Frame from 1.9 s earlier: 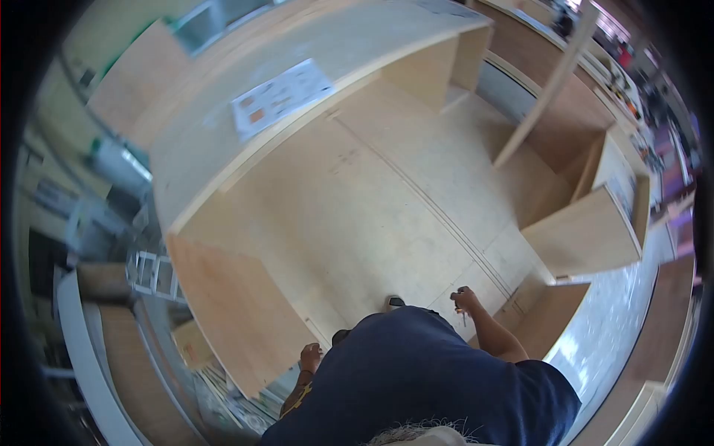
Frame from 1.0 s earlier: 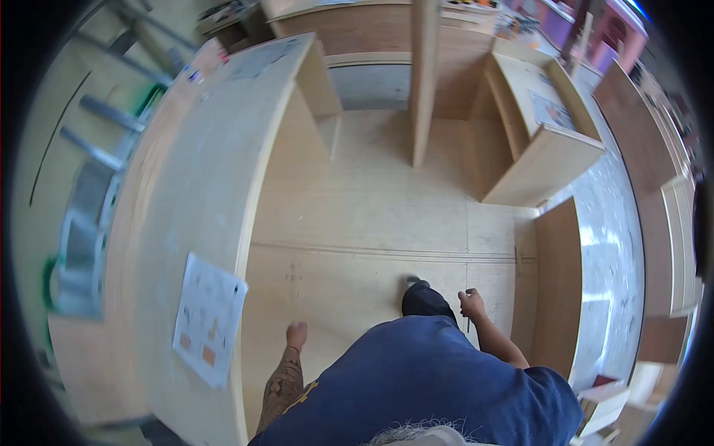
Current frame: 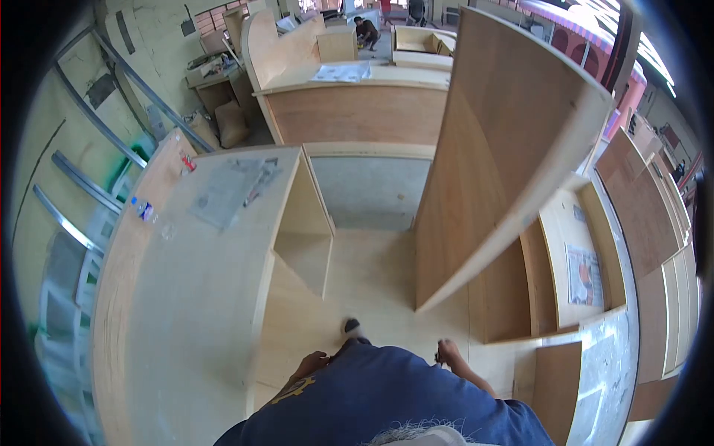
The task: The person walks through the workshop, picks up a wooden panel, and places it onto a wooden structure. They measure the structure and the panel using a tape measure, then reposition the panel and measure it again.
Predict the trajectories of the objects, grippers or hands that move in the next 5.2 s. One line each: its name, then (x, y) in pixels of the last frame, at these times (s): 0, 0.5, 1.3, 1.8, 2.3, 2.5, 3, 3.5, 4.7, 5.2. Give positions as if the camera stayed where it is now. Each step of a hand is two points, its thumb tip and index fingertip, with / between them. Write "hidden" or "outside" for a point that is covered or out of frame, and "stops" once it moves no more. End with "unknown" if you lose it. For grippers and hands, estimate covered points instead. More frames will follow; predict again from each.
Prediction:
left hand: (326, 356)/(326, 353) (341, 189)/(341, 188) (350, 130)/(349, 132) (321, 138)/(321, 142) (278, 160)/(278, 162) (255, 153)/(255, 158) (256, 161)/(257, 166) (200, 165)/(202, 169) (171, 236)/(175, 235) (173, 247)/(178, 248)
right hand: (438, 340)/(438, 347) (420, 299)/(420, 305) (401, 166)/(399, 170) (378, 147)/(379, 151) (338, 125)/(341, 126) (305, 119)/(308, 121) (260, 123)/(262, 124) (226, 135)/(228, 136) (172, 189)/(173, 191) (152, 217)/(154, 218)

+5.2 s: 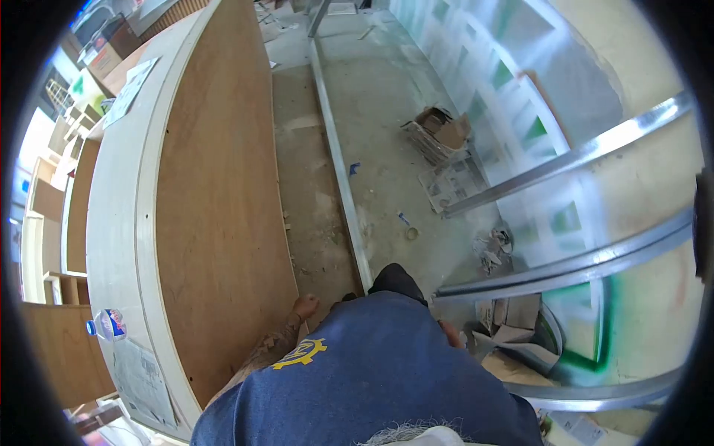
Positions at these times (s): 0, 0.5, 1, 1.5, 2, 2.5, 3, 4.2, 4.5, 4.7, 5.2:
tape measure: hidden hidden (451, 158) (430, 94) (412, 52) (399, 24) hidden (337, 3) stops
left hand: (316, 295)/(316, 297) (315, 260)/(312, 266) (338, 156)/(338, 164) (319, 101)/(317, 105) (327, 49)/(323, 55) outside outside outside stops
right hand: (435, 318)/(435, 318) (447, 241)/(445, 247) (447, 143)/(444, 151) (439, 125)/(437, 130) (419, 71)/(419, 76) (392, 21)/(394, 25) (367, 9)/(369, 12) (330, 3)/(331, 6) stops

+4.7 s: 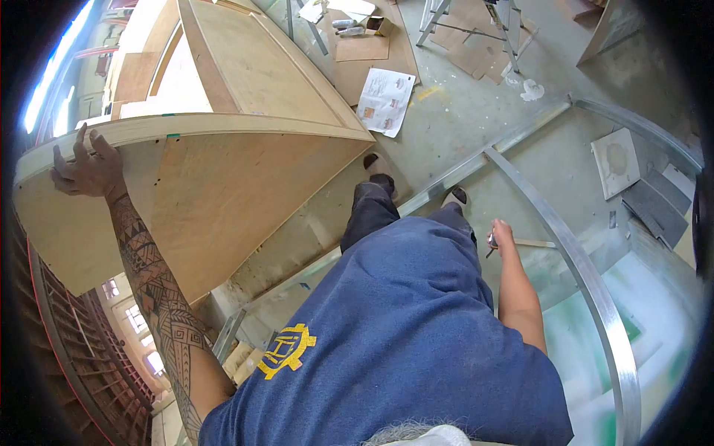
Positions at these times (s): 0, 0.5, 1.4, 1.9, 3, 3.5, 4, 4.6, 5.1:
tape measure: (493, 240) (490, 238) (494, 231) (493, 227) (487, 225) (487, 216) (485, 241) (409, 253) (331, 267)
left hand: (91, 128)/(83, 124) (91, 127)/(83, 125) (85, 140)/(78, 134) (87, 143)/(81, 141) (85, 143)/(79, 139) (94, 135)/(77, 131) (360, 282)/(356, 274) (374, 351)/(378, 347) (351, 364)/(352, 364)
right hand: (492, 217)/(490, 219) (490, 216)/(488, 219) (491, 209)/(490, 211) (489, 204)/(489, 209) (480, 202)/(480, 206) (477, 197)/(478, 200) (473, 225)/(474, 226) (394, 257)/(397, 251) (320, 267)/(325, 268)

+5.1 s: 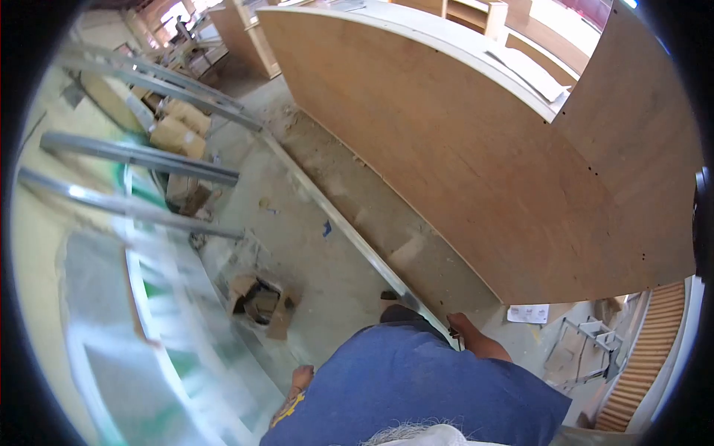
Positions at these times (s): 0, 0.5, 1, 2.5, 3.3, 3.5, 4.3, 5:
tape measure: (454, 330) (407, 262) (354, 248) hidden hidden (268, 82) hidden hidden
left hand: (315, 369)/(311, 367) (277, 295)/(276, 298) (230, 212)/(231, 215) (224, 79)/(226, 80) (239, 69)/(239, 71) (246, 53)/(247, 55) outside outside
right hand: (447, 314)/(447, 321) (401, 246)/(405, 246) (351, 224)/(351, 236) (285, 107)/(289, 108) (276, 74)/(280, 76) (269, 79)/(273, 81) (279, 65)/(279, 70) (321, 39)/(319, 42)

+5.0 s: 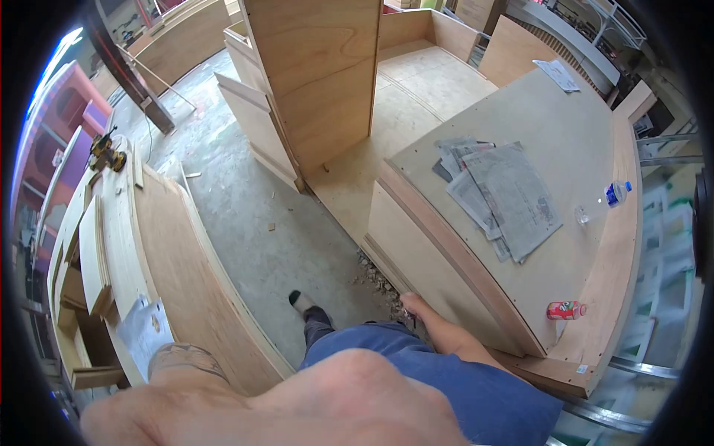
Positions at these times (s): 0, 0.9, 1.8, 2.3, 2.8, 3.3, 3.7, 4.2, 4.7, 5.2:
tape measure: hidden hidden hidden hidden (481, 105) (492, 52) (491, 21) (488, 14) (469, 13) (464, 19)
right hand: (400, 296)/(401, 301) (354, 275)/(357, 280) (430, 143)/(427, 149) (458, 128)/(454, 132) (484, 102)/(482, 106) (497, 52)/(493, 51) (494, 22)/(492, 22) (496, 17)/(494, 20) (516, 21)/(518, 24) (515, 25)/(517, 29)

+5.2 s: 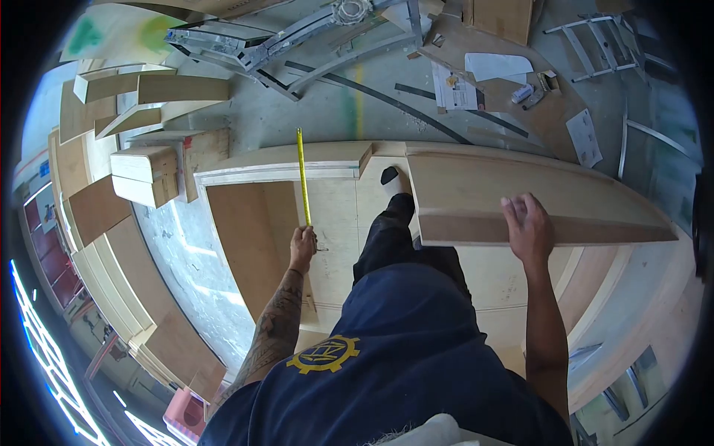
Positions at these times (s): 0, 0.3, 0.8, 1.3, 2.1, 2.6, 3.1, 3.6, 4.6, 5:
tape measure: (308, 234) (326, 241) (335, 246) (349, 268) (386, 302) (386, 299) (385, 295) stops
plywood panel with trim: (524, 203) (520, 205) (518, 194) (525, 188) (506, 164) (500, 156) (498, 156) (492, 158) (490, 157) (487, 163)
left hand: (309, 224)/(313, 227) (327, 232)/(331, 231) (335, 239)/(340, 239) (346, 261)/(352, 260) (384, 297)/(388, 294) (384, 295)/(388, 292) (384, 290)/(387, 287) stops

